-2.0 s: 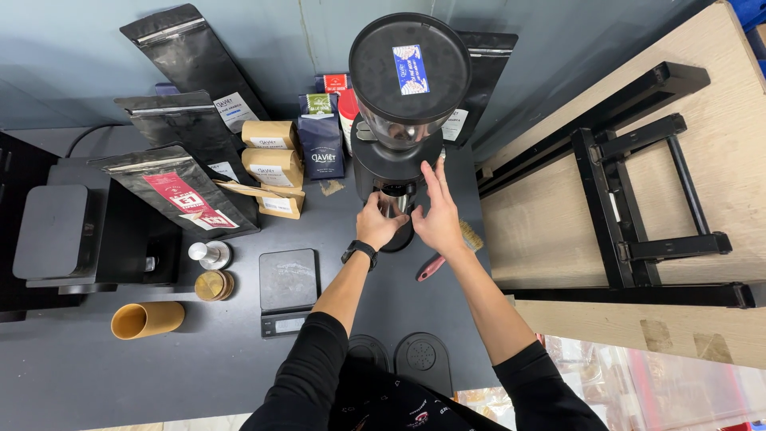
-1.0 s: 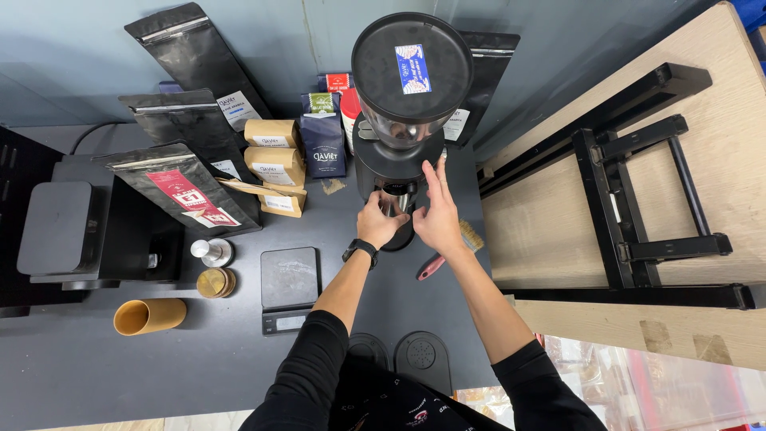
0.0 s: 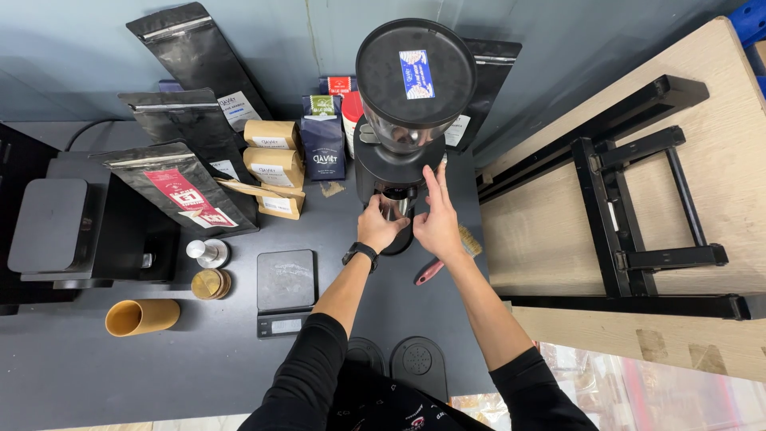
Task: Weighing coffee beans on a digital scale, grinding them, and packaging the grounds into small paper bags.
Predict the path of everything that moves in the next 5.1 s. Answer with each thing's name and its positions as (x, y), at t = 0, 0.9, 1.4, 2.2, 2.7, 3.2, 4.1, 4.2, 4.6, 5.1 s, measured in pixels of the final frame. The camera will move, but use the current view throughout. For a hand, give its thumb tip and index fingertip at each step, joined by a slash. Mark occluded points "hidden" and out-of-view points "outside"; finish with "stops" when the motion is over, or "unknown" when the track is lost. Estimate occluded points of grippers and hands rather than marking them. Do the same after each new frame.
left hand: (407, 221)/(385, 201) (408, 220)/(385, 202) (408, 220)/(385, 202) (409, 220)/(386, 202) (408, 220)/(386, 202) (406, 212)/(387, 204) (405, 216)/(389, 207) (406, 218)/(389, 208) (406, 220)/(387, 204) (381, 222)/(375, 201)
right hand: (425, 216)/(426, 166) (427, 217)/(426, 166) (427, 216)/(426, 166) (426, 216)/(425, 166) (425, 216)/(425, 167) (401, 212)/(428, 165) (401, 214)/(428, 167) (401, 215)/(429, 166) (391, 221)/(414, 214) (380, 219)/(401, 213)

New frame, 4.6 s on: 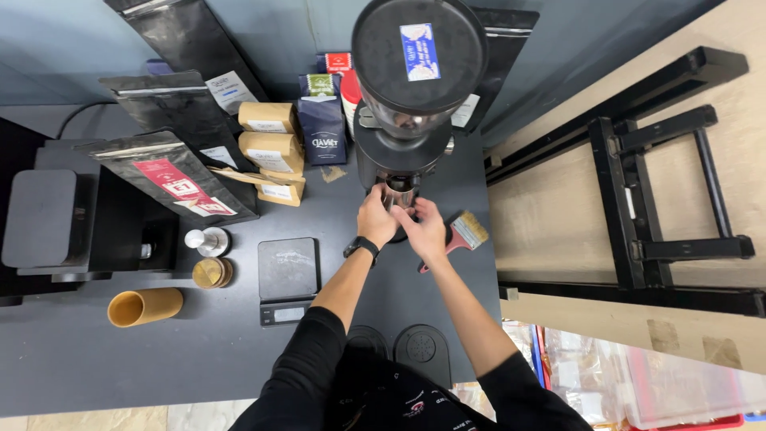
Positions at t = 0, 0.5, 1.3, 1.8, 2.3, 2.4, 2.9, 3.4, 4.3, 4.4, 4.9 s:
left hand: (409, 208)/(390, 190) (382, 211)/(376, 189) (376, 191)/(390, 156) (373, 197)/(388, 157) (368, 191)/(390, 157) (368, 191)/(389, 157) (368, 191)/(388, 159) (367, 191)/(389, 157) (374, 203)/(389, 158) (373, 202)/(389, 158) (368, 194)/(389, 158)
right hand: (393, 209)/(417, 201) (382, 206)/(404, 200) (379, 206)/(402, 198) (381, 204)/(405, 193) (379, 211)/(410, 191) (379, 212)/(409, 191) (381, 204)/(403, 198) (381, 210)/(409, 193) (377, 208)/(406, 189) stops

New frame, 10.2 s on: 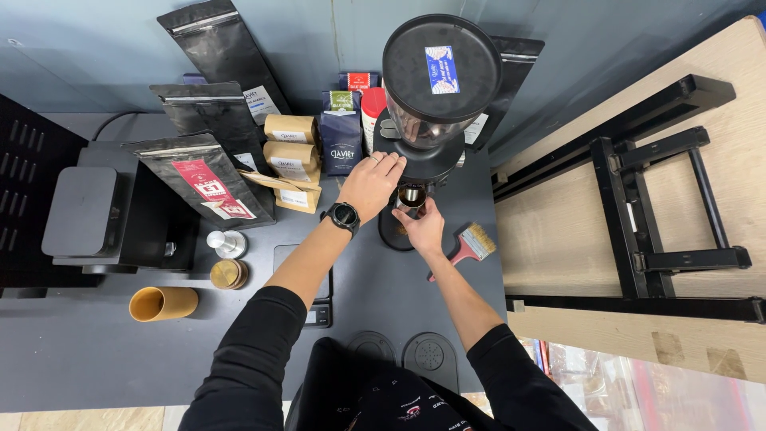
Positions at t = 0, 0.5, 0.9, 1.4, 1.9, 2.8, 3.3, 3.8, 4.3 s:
stainless steel dosing cup: (412, 200) (412, 200) (411, 200) (412, 200) (413, 200) (409, 216) (390, 293) (374, 288) (308, 272)
left hand: (400, 177)/(400, 162) (398, 179)/(399, 165) (396, 183)/(399, 163) (401, 175)/(400, 162) (399, 174)/(401, 161) (291, 366)/(286, 355) (299, 375)/(292, 366) (302, 377)/(296, 366) (287, 402)/(281, 391)
right hand: (394, 212)/(419, 199) (395, 212)/(420, 199) (395, 212)/(420, 198) (395, 212)/(420, 199) (395, 213)/(420, 200) (398, 226)/(413, 226) (380, 307)/(394, 279) (360, 304)/(378, 266) (302, 293)/(313, 258)

